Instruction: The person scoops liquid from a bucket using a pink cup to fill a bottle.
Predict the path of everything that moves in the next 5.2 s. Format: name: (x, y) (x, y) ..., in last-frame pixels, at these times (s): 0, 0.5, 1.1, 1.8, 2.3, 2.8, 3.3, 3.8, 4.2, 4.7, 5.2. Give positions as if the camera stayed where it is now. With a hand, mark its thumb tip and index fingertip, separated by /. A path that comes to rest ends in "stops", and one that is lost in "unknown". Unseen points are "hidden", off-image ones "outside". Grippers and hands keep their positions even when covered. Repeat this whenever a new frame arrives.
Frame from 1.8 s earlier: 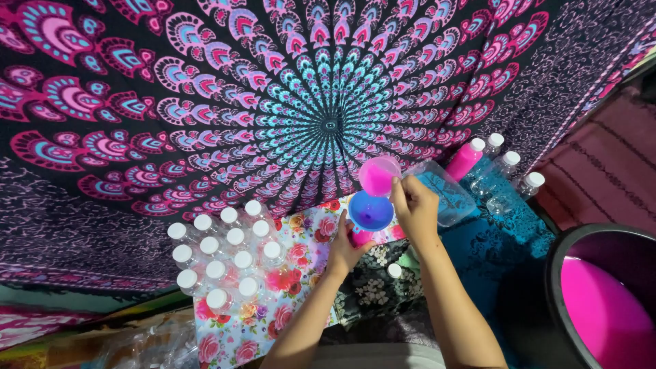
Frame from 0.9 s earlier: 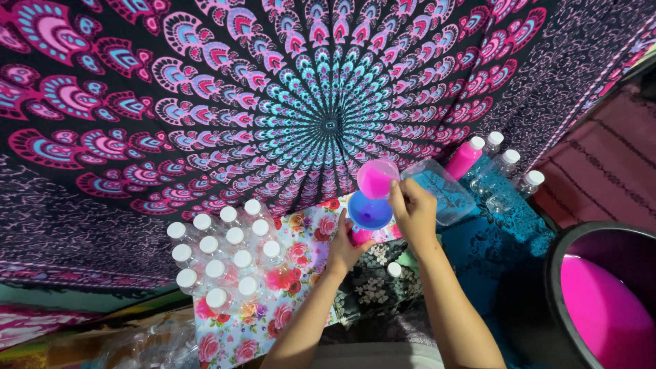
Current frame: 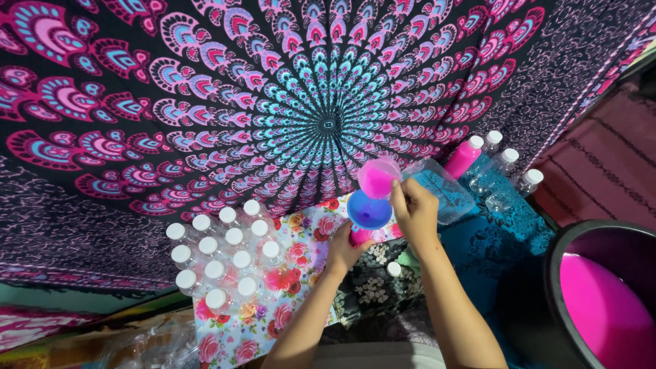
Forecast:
translucent pink scoop cup: (379, 177) (379, 172) (386, 177) (382, 166) (395, 168) (378, 175) (382, 167) (396, 168) (382, 172) (382, 167) (394, 167)
right hand: (393, 182)/(393, 202) (395, 176)/(394, 195) (401, 181)/(400, 201) (398, 170)/(398, 190) (413, 172)/(407, 193) (392, 179)/(391, 201) (398, 171)/(396, 191) (412, 173)/(409, 195) (396, 178)/(395, 199) (398, 169)/(396, 190) (410, 171)/(409, 194)

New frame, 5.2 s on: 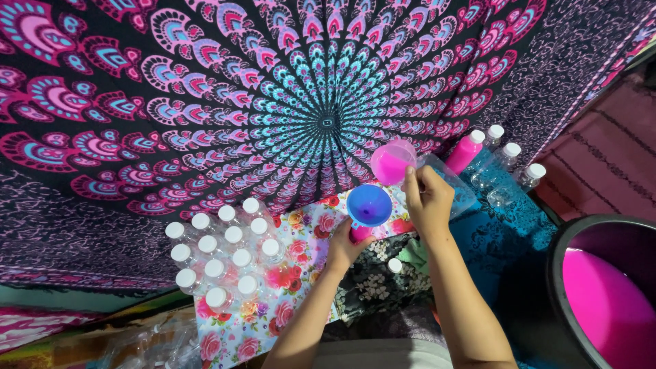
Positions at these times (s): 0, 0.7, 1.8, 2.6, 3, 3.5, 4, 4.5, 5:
translucent pink scoop cup: (394, 163) (375, 176) (379, 186) (383, 187) (380, 187) (375, 180) (376, 183) (378, 178) (379, 168)
right hand: (410, 167)/(409, 190) (391, 179)/(390, 201) (392, 188)/(392, 206) (397, 189)/(400, 207) (392, 191)/(397, 209) (388, 185)/(397, 206) (388, 191)/(396, 208) (392, 186)/(399, 204) (394, 177)/(399, 195)

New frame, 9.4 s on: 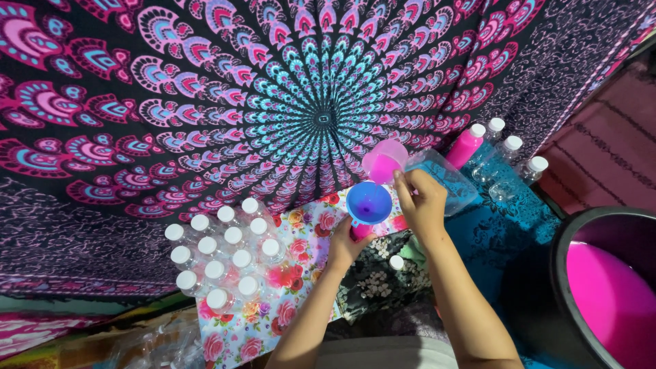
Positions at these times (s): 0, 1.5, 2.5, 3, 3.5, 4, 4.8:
translucent pink scoop cup: (385, 161) (379, 173) (387, 170) (367, 168) (389, 166) (365, 171) (385, 169)
right hand: (397, 174)/(405, 194) (392, 186)/(399, 204) (400, 183)/(407, 203) (378, 182)/(387, 198) (401, 180)/(407, 198) (375, 184)/(386, 202) (396, 183)/(407, 202)

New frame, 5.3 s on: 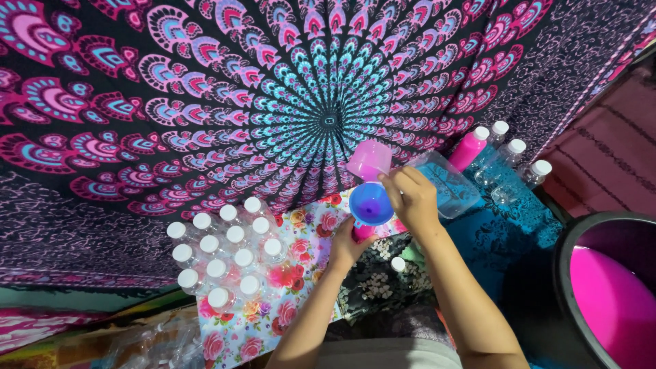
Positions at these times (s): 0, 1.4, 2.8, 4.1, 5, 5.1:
translucent pink scoop cup: (370, 160) (389, 158) (380, 172) (374, 170) (383, 175) (382, 176)
right hand: (378, 172)/(394, 192) (402, 170)/(413, 187) (394, 186)/(404, 203) (387, 183)/(398, 197) (397, 190)/(407, 204) (395, 191)/(405, 205)

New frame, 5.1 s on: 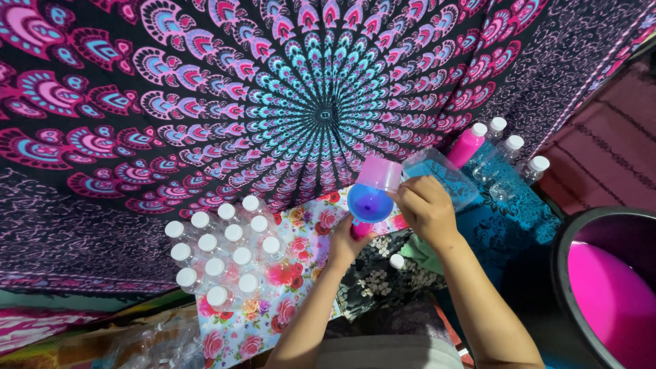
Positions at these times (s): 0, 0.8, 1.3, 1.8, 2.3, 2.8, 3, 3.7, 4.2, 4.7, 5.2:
translucent pink scoop cup: (379, 173) (383, 178) (384, 179) (384, 180) (375, 174) (387, 173) (389, 174) (389, 179) (388, 181) stops
right hand: (392, 188)/(401, 201) (396, 191)/(404, 205) (396, 193)/(405, 207) (396, 195)/(405, 208) (386, 186)/(395, 199) (400, 188)/(407, 200) (401, 189)/(408, 202) (400, 194)/(408, 207) (400, 194)/(407, 208) (403, 197)/(409, 208) (398, 199)/(405, 210)

